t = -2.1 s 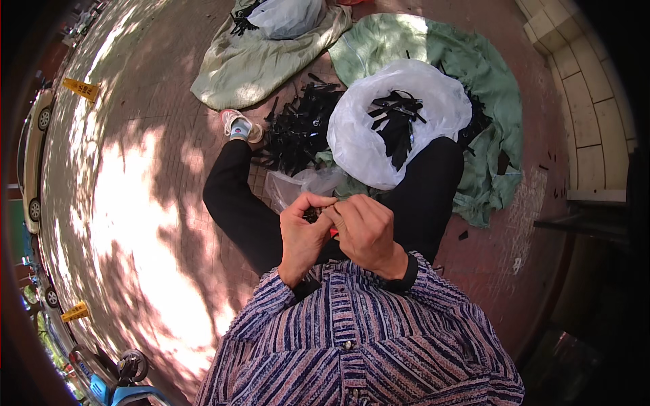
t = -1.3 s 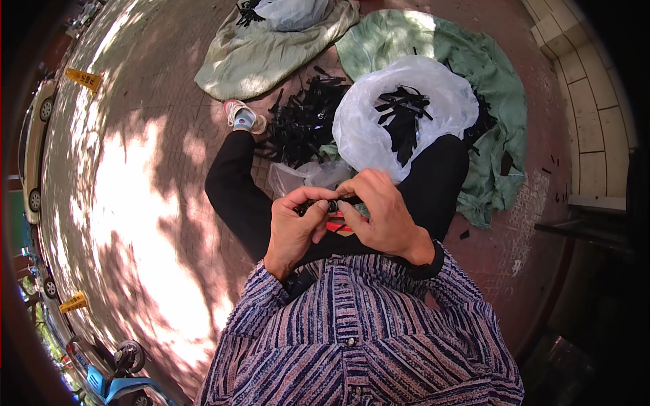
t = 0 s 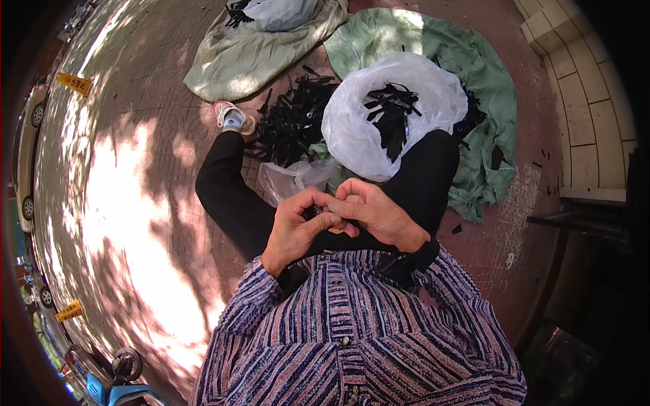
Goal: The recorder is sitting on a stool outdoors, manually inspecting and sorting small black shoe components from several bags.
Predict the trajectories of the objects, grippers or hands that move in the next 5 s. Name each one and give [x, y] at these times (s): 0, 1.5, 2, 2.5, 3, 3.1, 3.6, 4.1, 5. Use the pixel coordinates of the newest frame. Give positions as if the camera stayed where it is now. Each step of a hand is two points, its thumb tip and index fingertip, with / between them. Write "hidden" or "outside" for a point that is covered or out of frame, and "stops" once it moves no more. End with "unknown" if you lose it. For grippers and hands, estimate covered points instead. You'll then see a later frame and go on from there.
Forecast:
black fabric strap: hidden hidden [387, 129] [345, 188] [333, 198] [332, 199] [328, 207] [317, 212] [331, 193]
handful of small metal buckles: [310, 213] [300, 177] [310, 190] [319, 190] [298, 198] [298, 201] [297, 207] [300, 216] [306, 205]
left hand: [338, 216]/[338, 206] [301, 168]/[307, 163] [311, 184]/[318, 173] [311, 179]/[323, 179] [314, 188]/[321, 186] [314, 190]/[321, 187] [320, 208]/[320, 195] [329, 219]/[323, 207] [324, 200]/[318, 193]
right hand: [336, 201]/[338, 208] [377, 114]/[375, 106] [387, 138]/[386, 125] [356, 197]/[351, 182] [342, 207]/[337, 197] [340, 207]/[335, 196] [336, 213]/[333, 202] [335, 214]/[335, 217] [327, 188]/[330, 191]

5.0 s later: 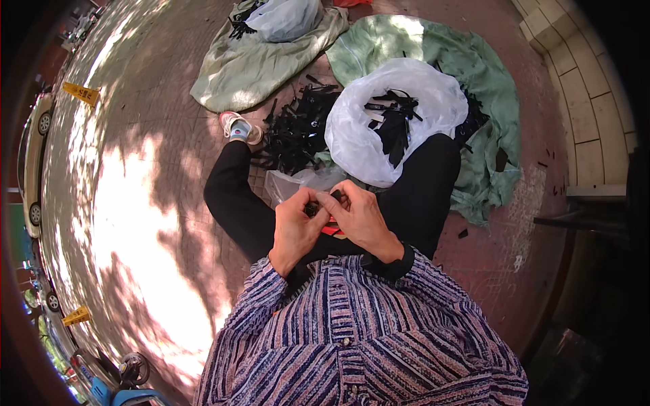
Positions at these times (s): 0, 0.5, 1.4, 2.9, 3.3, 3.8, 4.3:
black fabric strap: [335, 197] [337, 199] [336, 202] [327, 201] [321, 196] [341, 204] [346, 220]
handful of small metal buckles: [311, 209] [307, 212] [306, 214] [298, 208] [302, 207] [309, 208] [312, 215]
left hand: [328, 204]/[322, 197] [324, 203]/[328, 197] [326, 204]/[330, 202] [311, 209]/[315, 198] [325, 204]/[326, 194] [332, 206]/[333, 196] [339, 216]/[341, 203]
right hand: [331, 192]/[334, 196] [336, 191]/[334, 200] [344, 187]/[340, 203] [334, 209]/[332, 178] [333, 206]/[321, 185] [340, 189]/[340, 187] [336, 205]/[339, 216]

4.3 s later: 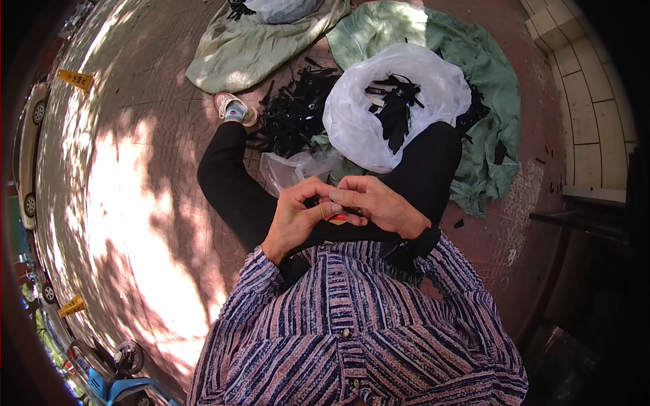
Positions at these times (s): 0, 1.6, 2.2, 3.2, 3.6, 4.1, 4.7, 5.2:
black fabric strap: hidden hidden [347, 189] [326, 196] [323, 199] [334, 188] [339, 179] [338, 182]
handful of small metal buckles: [311, 202] [307, 178] [315, 194] [305, 203] [305, 205] [313, 200] [308, 195] [307, 194]
left hand: [338, 204]/[341, 190] [301, 162]/[311, 160] [313, 184]/[326, 175] [328, 205]/[334, 194] [333, 208]/[332, 194] [334, 195]/[330, 185] [329, 186]/[329, 179] [328, 185]/[332, 180]
right hand: [337, 192]/[339, 203] [388, 98]/[388, 84] [358, 195]/[351, 192] [342, 201]/[344, 190] [340, 204]/[338, 205] [329, 190]/[341, 184] [346, 169]/[342, 184] [347, 171]/[342, 184]

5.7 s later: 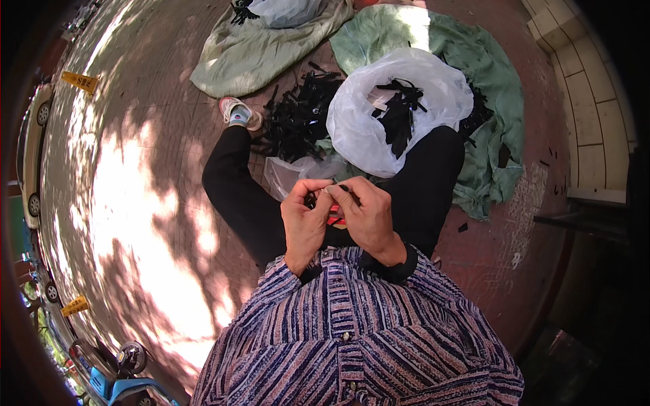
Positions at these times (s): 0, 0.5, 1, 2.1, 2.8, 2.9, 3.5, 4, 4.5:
black fabric strap: [343, 190] [320, 188] [332, 208] [350, 205] [323, 197] [323, 199] hidden hidden hidden
black fabric strap: hidden hidden hidden hidden hidden hidden hidden [427, 103] [421, 129]
handful of small metal buckles: [311, 199] [304, 201] [309, 205] [314, 208] [310, 200] [315, 209] [289, 184] [318, 203] [324, 196]
left hand: [329, 190]/[331, 186] [309, 186]/[320, 177] [330, 203]/[335, 198] [341, 207]/[342, 196] [332, 200]/[335, 187] [322, 193]/[334, 192] [289, 175]/[293, 168] [320, 188]/[330, 185] [324, 191]/[334, 184]
right hand: [334, 187]/[340, 190] [336, 199]/[334, 181] [343, 206]/[337, 185] [346, 194]/[346, 193] [335, 197]/[338, 218] [331, 194]/[338, 217] [418, 107]/[422, 101] [425, 100]/[427, 103] [410, 139]/[414, 130]

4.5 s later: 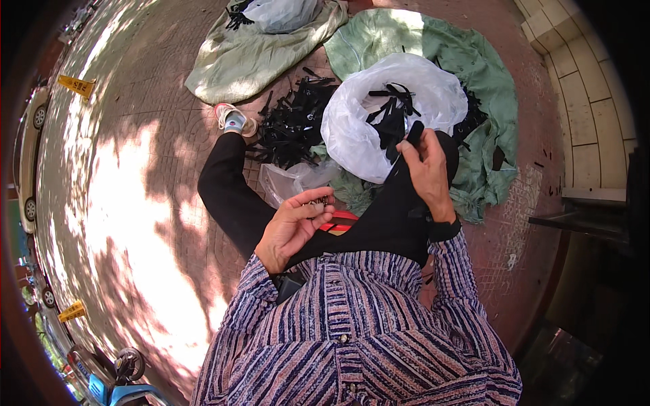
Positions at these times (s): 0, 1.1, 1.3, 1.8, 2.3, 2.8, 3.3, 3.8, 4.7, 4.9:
black fabric strap: [414, 135] [335, 206] [332, 207] [318, 206] [314, 199] [326, 191] [332, 195] [332, 199] [310, 194] [320, 200]
handful of small metal buckles: [318, 203] [314, 199] [307, 201] [300, 213] [299, 208] [301, 207] [305, 207] [301, 207] hidden hidden
left hand: [318, 199]/[328, 191] [313, 197]/[320, 188] [312, 198]/[321, 189] [324, 215]/[328, 204] [326, 205]/[324, 194] [325, 201]/[322, 191] [321, 198]/[326, 191] [323, 202]/[326, 197] [313, 197]/[320, 187] [306, 200]/[318, 189]
right hand: [403, 145]/[407, 136] [347, 215]/[339, 206] [347, 214]/[338, 206] [340, 210]/[337, 210] [331, 198]/[341, 187] [328, 186]/[331, 191] [336, 184]/[333, 197] [341, 182]/[337, 198] [320, 213]/[322, 196] [329, 207]/[332, 187]

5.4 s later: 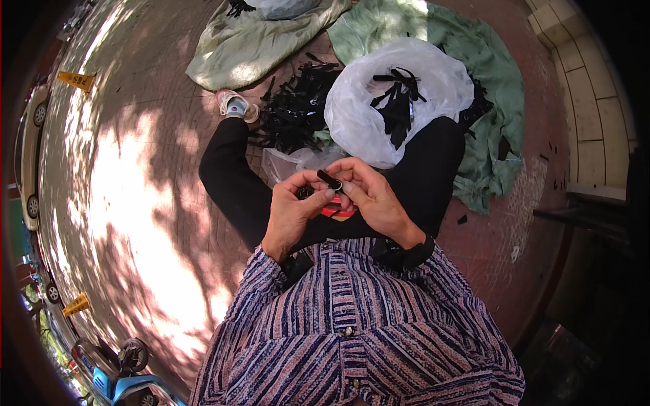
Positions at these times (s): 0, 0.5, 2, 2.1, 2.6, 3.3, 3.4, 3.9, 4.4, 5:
black fabric strap: [329, 181] [344, 193] hidden hidden hidden hidden hidden hidden hidden hidden
black fabric strap: hidden hidden hidden hidden [395, 111] [340, 187] [332, 190] [320, 193] [322, 185] [338, 177]
handful of small metal buckles: [305, 192] [308, 194] [291, 175] [293, 176] [313, 178] [306, 188] [306, 193] stops
left hand: [330, 191]/[329, 181] [334, 197]/[331, 188] [292, 170]/[296, 162] [296, 174]/[301, 165] [314, 179]/[320, 167] [320, 181]/[325, 170] [328, 191]/[332, 180] [331, 200]/[328, 189] [333, 188]/[325, 180] [330, 186]/[328, 180]
right hand: [346, 183]/[334, 169] [339, 179]/[337, 179] [398, 87]/[396, 81] [397, 87]/[395, 81] [406, 115]/[399, 109] [352, 192]/[345, 187] [348, 192]/[341, 187] [342, 195]/[339, 201] [321, 193]/[337, 183] [341, 166]/[338, 179]

